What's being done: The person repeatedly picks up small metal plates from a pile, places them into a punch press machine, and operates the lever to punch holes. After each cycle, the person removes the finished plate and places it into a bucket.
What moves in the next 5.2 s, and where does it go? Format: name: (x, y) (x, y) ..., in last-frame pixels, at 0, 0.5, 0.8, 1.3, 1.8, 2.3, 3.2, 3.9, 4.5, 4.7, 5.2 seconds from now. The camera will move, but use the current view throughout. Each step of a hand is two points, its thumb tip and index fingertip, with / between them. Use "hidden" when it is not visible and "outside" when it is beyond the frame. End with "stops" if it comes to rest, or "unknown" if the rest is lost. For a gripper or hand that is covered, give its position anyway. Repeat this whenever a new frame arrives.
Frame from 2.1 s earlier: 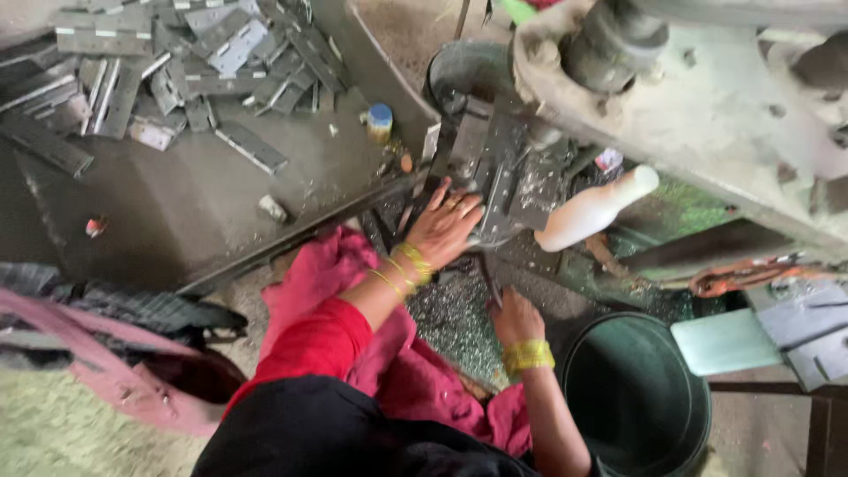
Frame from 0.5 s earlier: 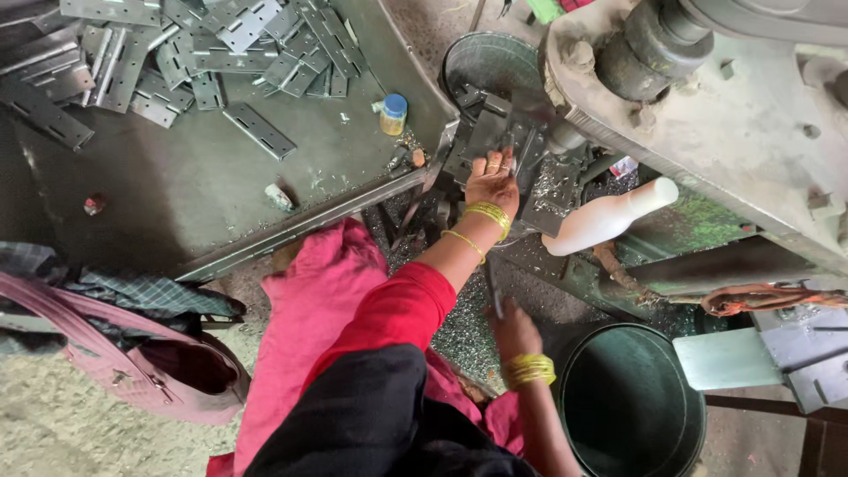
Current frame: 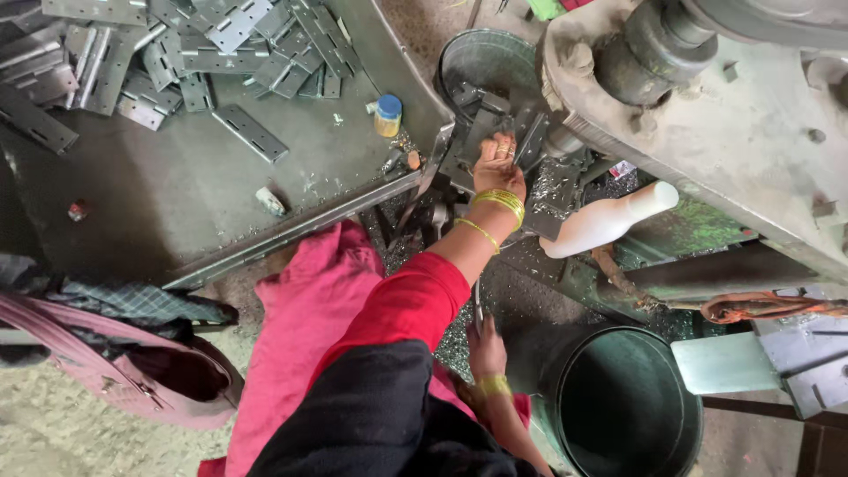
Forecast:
steel hinge plate: (250, 133) (229, 87) (236, 141) (467, 248) (519, 258) (497, 263) (488, 269) (484, 250) (522, 198) (530, 179) (531, 153)
steel hinge plate: (526, 136) (532, 143) (532, 143) (532, 143) (532, 143) (532, 143) (532, 143) (532, 143) (542, 142) (554, 123) hidden
bent metal lever handle: (478, 315) (507, 285) (508, 300) (530, 349) hidden hidden hidden hidden (514, 301) (499, 311) (487, 313)
left hand: (508, 158)/(505, 133) (317, 112)/(324, 108) (248, 127)/(249, 121) (465, 233)/(452, 209) (509, 232)/(498, 212) (494, 238)/(491, 230) (489, 236)/(474, 234) (469, 235)/(465, 223) (505, 231)/(501, 218) (510, 203)/(507, 191) (509, 197)/(510, 193)
right hand: (473, 318)/(491, 313) (505, 297)/(517, 299) (502, 287)/(514, 276) (460, 264)/(470, 231) (513, 254)/(507, 240) (502, 261)/(490, 254) (486, 261)/(475, 245) (500, 260)/(500, 246) (502, 310)/(522, 296) (483, 315)/(503, 320) (480, 312)/(496, 322)

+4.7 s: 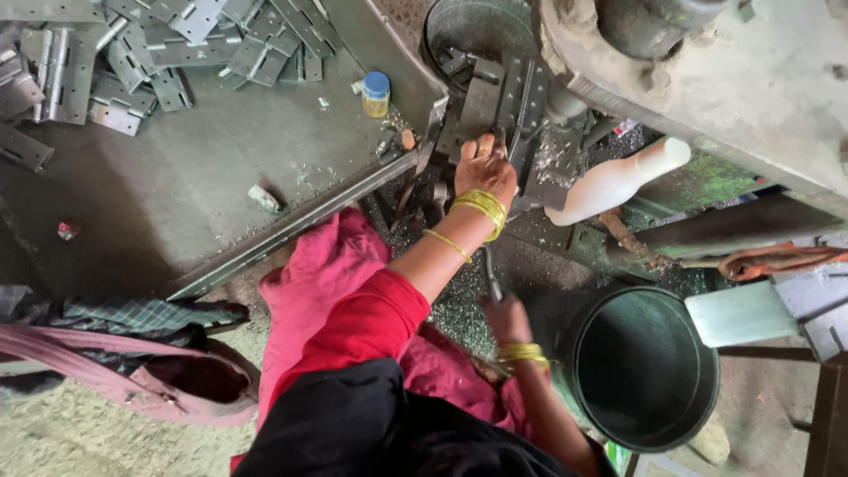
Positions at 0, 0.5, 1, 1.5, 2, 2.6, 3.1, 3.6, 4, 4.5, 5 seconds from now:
steel hinge plate: (504, 152) (504, 125) (507, 117) (508, 113) (504, 101) (508, 163) (498, 156) (503, 144) (501, 134) (497, 149) (503, 138)
bent metal lever handle: (494, 288) (483, 291) (494, 278) (486, 293) (479, 296) (498, 283) (497, 294) (496, 291) (494, 289) (500, 271) (502, 268)
left hand: (493, 179)/(490, 167) (492, 174)/(493, 169) (490, 165)/(501, 143) (500, 143)/(498, 119) (499, 140)/(501, 117) (523, 176)/(529, 160) (492, 183)/(491, 170) (489, 178)/(488, 171) (489, 173)/(493, 155) (479, 182)/(477, 163) (488, 170)/(485, 154)
right hand: (480, 294)/(500, 297) (477, 291)/(494, 299) (480, 296)/(491, 295) (480, 293)/(495, 297) (467, 299)/(480, 301) (482, 286)/(503, 283) (484, 299)/(503, 294) (485, 301)/(498, 301) (482, 300)/(493, 297) (497, 281)/(514, 275) (494, 284)/(513, 279)

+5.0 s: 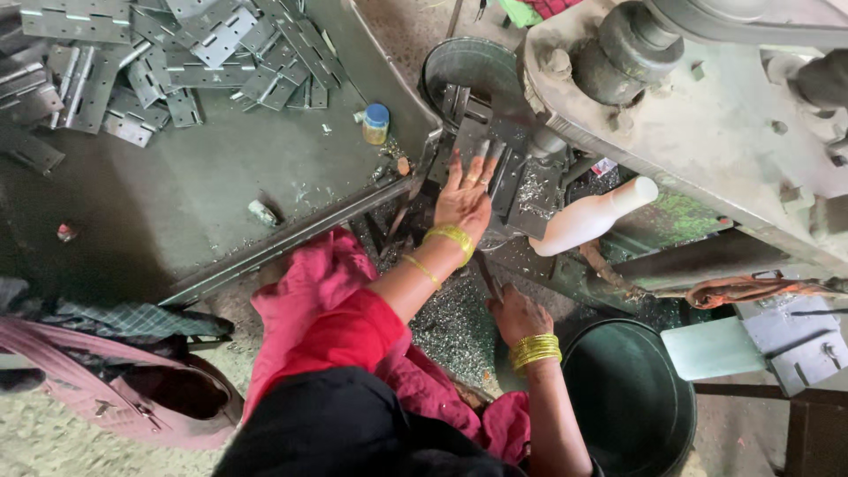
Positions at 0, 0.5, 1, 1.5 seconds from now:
steel hinge plate: (497, 166) (497, 156) (497, 151) (504, 144)
bent metal lever handle: (493, 286) (475, 312) (475, 312) hidden
left hand: (482, 195)/(479, 180) (479, 186)/(483, 165) (483, 181)/(481, 166) (451, 168)/(468, 174)
right hand: (485, 303)/(503, 300) (468, 321)/(482, 314) (466, 323)/(481, 324) (476, 274)/(488, 225)

